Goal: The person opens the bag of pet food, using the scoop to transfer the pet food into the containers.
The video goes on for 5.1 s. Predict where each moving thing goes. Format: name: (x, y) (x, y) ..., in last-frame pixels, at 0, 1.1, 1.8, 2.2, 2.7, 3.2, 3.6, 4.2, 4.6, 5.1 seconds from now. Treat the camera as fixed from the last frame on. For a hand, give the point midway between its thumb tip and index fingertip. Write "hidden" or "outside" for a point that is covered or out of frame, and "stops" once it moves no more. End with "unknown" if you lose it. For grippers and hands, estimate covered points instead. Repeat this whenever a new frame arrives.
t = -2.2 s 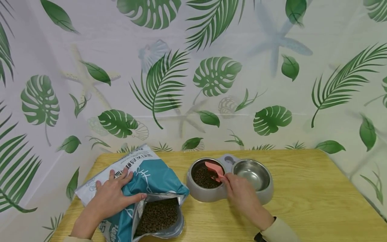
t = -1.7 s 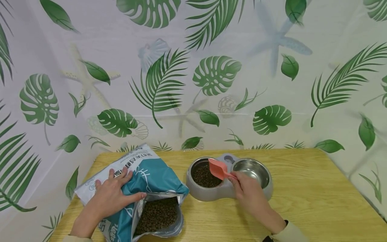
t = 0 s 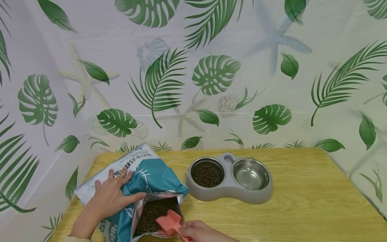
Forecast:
pink plastic scoop: (172, 224) (171, 223) (182, 197) (206, 175) (218, 171) (218, 169) (219, 168) (206, 188) (190, 213) (176, 226)
right hand: (186, 223) (192, 225) (203, 205) (220, 180) (228, 176) (229, 174) (229, 171) (225, 189) (214, 214) (191, 227)

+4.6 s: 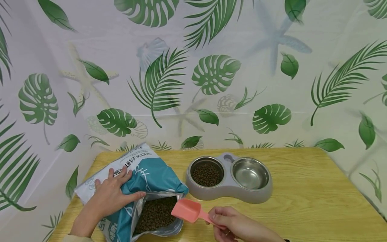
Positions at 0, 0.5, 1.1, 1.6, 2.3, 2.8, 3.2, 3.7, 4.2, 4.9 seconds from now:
pink plastic scoop: (190, 212) (176, 225) (170, 220) (167, 218) (173, 220) (172, 210) (195, 185) (215, 174) (217, 169) (220, 166)
right hand: (213, 213) (191, 226) (183, 223) (183, 223) (192, 225) (194, 219) (211, 195) (226, 181) (227, 177) (229, 173)

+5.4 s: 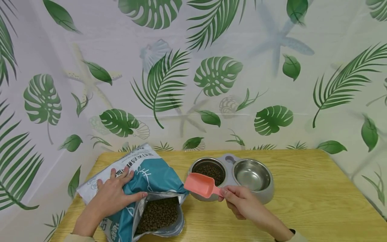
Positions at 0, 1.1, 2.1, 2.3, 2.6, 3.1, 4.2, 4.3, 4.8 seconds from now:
pink plastic scoop: (203, 186) (176, 225) (171, 220) (174, 220) (174, 214) (189, 192) (216, 170) (218, 168) (220, 166)
right hand: (223, 190) (191, 223) (190, 222) (195, 222) (197, 220) (209, 198) (227, 178) (229, 177) (231, 173)

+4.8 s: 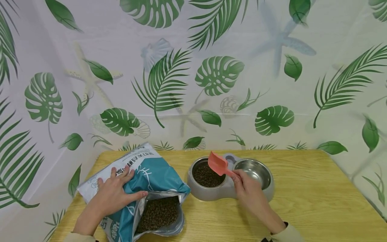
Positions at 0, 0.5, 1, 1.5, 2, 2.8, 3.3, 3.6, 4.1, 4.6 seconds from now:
pink plastic scoop: (220, 165) (204, 191) (176, 229) (161, 225) (165, 218) (175, 207) (217, 183) (250, 172) (262, 170) (249, 173)
right hand: (232, 173) (221, 200) (193, 224) (177, 219) (181, 220) (194, 213) (230, 187) (256, 177) (267, 178) (256, 178)

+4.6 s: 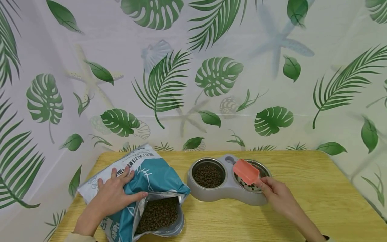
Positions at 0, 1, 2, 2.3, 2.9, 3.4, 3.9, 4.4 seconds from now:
pink plastic scoop: (249, 173) (175, 222) (171, 223) (174, 216) (210, 187) (255, 172) (262, 172) (256, 172)
right hand: (255, 178) (189, 220) (189, 223) (193, 220) (224, 194) (263, 177) (268, 179) (264, 178)

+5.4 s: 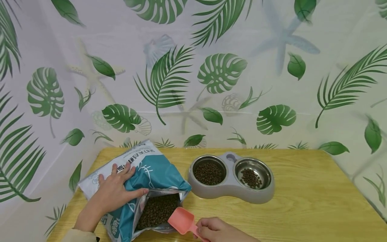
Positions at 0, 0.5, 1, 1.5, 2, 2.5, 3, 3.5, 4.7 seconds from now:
pink plastic scoop: (184, 222) (175, 220) (170, 218) (172, 218) (194, 192) (246, 171) (265, 173) (263, 169) (200, 213)
right hand: (203, 223) (190, 218) (188, 218) (193, 221) (212, 202) (254, 181) (271, 184) (271, 179) (221, 217)

